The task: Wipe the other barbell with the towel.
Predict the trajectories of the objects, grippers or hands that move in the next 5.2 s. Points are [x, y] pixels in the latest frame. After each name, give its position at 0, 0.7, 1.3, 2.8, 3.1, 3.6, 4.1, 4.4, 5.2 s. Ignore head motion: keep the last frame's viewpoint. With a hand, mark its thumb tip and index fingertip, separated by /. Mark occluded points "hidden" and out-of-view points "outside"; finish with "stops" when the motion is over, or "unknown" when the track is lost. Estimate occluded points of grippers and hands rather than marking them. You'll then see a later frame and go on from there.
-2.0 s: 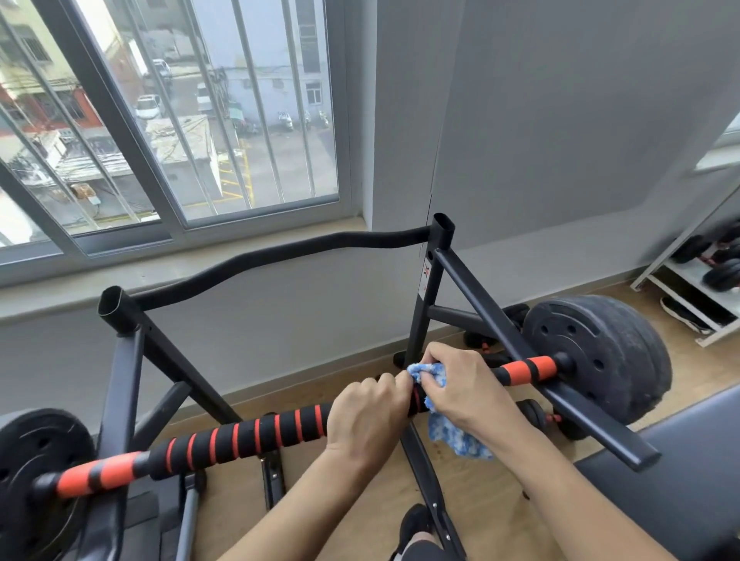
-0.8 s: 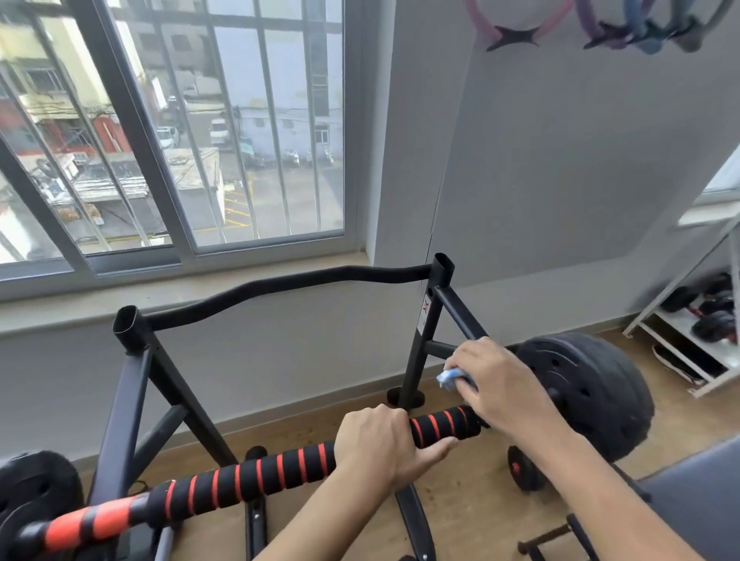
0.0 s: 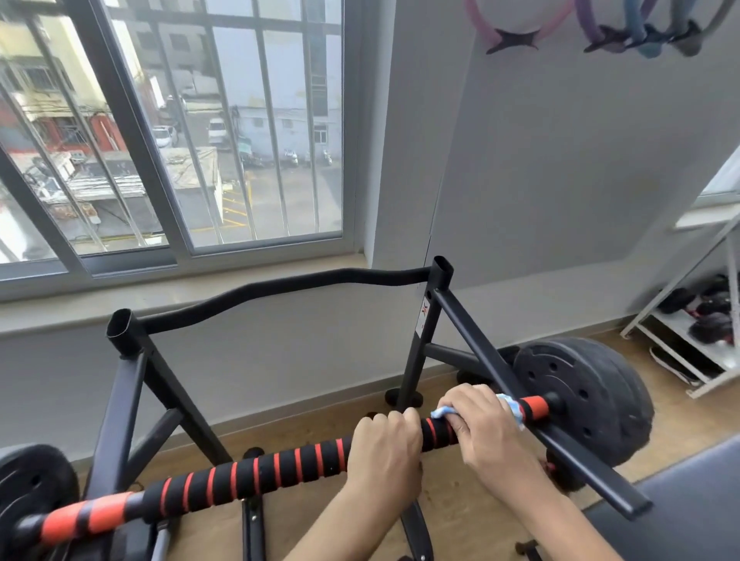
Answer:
blue and white zigzag towel: [506, 405] [508, 408] [505, 407] [504, 403] [505, 403] [505, 403] [490, 415] [474, 422] [480, 443]
black and red barbell with weight plates: [333, 457] [332, 447] [326, 439] [335, 422] [332, 420] [339, 417] [333, 417] [331, 418] [331, 427]
left hand: [409, 468]/[404, 444] [405, 463]/[403, 438] [426, 436]/[408, 418] [445, 430]/[413, 415] [456, 433]/[413, 421] [423, 408]/[416, 408] [428, 411]/[418, 403] [429, 408]/[419, 401] [429, 432]/[417, 404]
right hand: [450, 415]/[442, 418] [448, 410]/[438, 411] [448, 406]/[439, 409] [448, 398]/[435, 400] [447, 398]/[436, 399] [447, 399]/[436, 400] [471, 403]/[471, 400] [454, 406]/[460, 409] [455, 398]/[462, 400]

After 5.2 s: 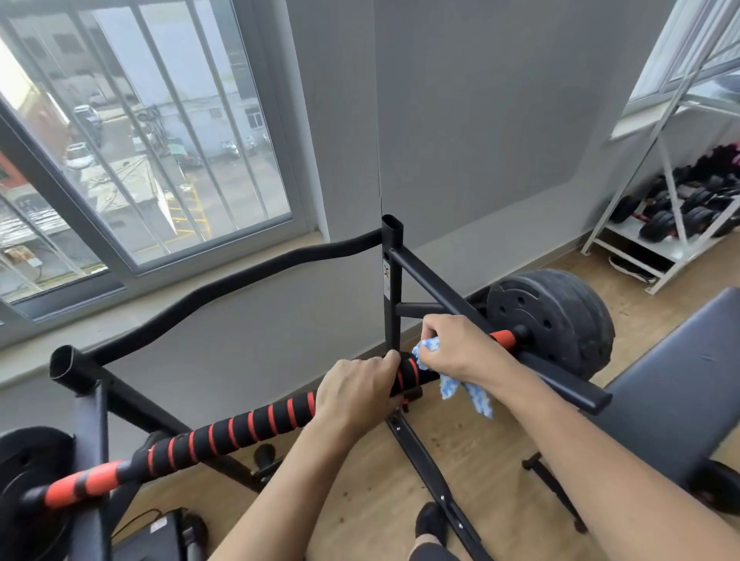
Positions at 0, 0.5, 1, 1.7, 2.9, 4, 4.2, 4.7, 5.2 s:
blue and white zigzag towel: [453, 384] [454, 383] [446, 382] [443, 377] [449, 305] [423, 342] [428, 348] [471, 354] [447, 396]
left hand: [407, 387]/[391, 364] [406, 389]/[381, 383] [391, 403]/[389, 396] [398, 399]/[383, 388] [370, 413]/[375, 398] [365, 417]/[377, 401] [366, 416]/[375, 401] stops
right hand: [424, 348]/[430, 348] [425, 347]/[433, 350] [422, 343]/[430, 346] [422, 342]/[428, 345] [454, 299]/[438, 300] [430, 329]/[434, 342] [440, 347]/[424, 349] [469, 374]/[454, 365] [468, 384]/[464, 372]

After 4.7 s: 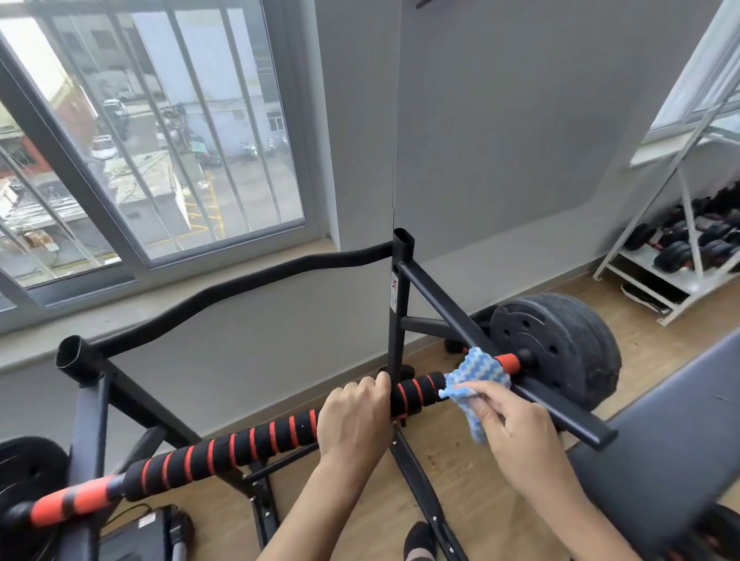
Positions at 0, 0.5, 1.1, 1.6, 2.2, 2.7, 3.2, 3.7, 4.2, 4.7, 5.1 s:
blue and white zigzag towel: [475, 377] [447, 418] [470, 413] [475, 349] [456, 354] [454, 355] [485, 353] [478, 347] [465, 336] [480, 319] [470, 321]
black and red barbell with weight plates: [305, 428] [306, 426] [307, 428] [301, 430] [307, 428] [303, 431] [310, 429] [309, 422] [305, 402] [304, 388] [299, 383]
left hand: [366, 432]/[374, 415] [369, 431]/[376, 415] [367, 426]/[376, 413] [366, 423]/[376, 413] [366, 427]/[376, 414] [367, 425]/[375, 414] [363, 412]/[380, 413] [397, 395]/[381, 386] [404, 379]/[383, 371] [390, 363]/[379, 355] [386, 367]/[360, 361]
right hand: [472, 397]/[457, 387] [470, 408]/[466, 394] [504, 400]/[501, 393] [454, 375]/[451, 355] [449, 379]/[435, 376] [451, 384]/[434, 375] [479, 377]/[468, 353] [490, 359]/[473, 340] [483, 352]/[470, 323] [485, 345]/[473, 319] [482, 333]/[470, 318]

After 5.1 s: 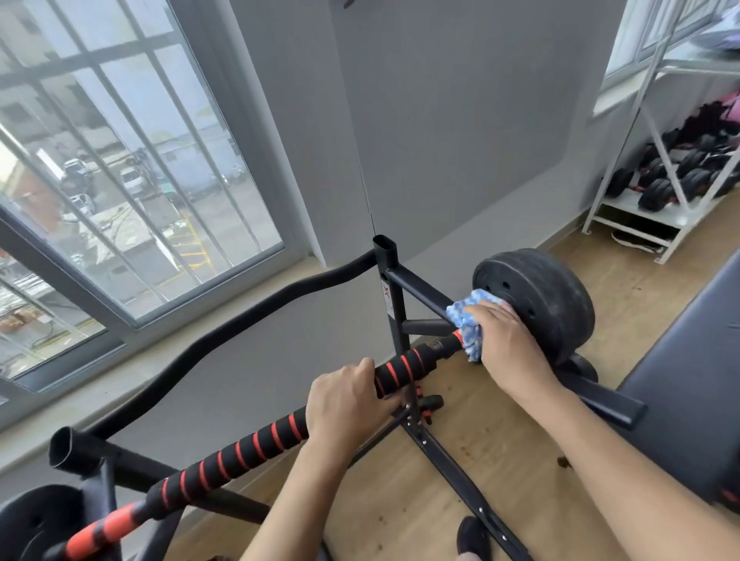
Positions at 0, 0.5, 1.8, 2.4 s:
blue and white zigzag towel: [471, 317] [461, 327] [350, 414] [358, 415]
left hand: [394, 386]/[366, 386] [392, 399]/[378, 381] [340, 366]/[336, 359] [340, 374]/[335, 357]
right hand: [485, 328]/[470, 313] [484, 324]/[460, 303] [358, 455]/[357, 449] [380, 438]/[379, 438]

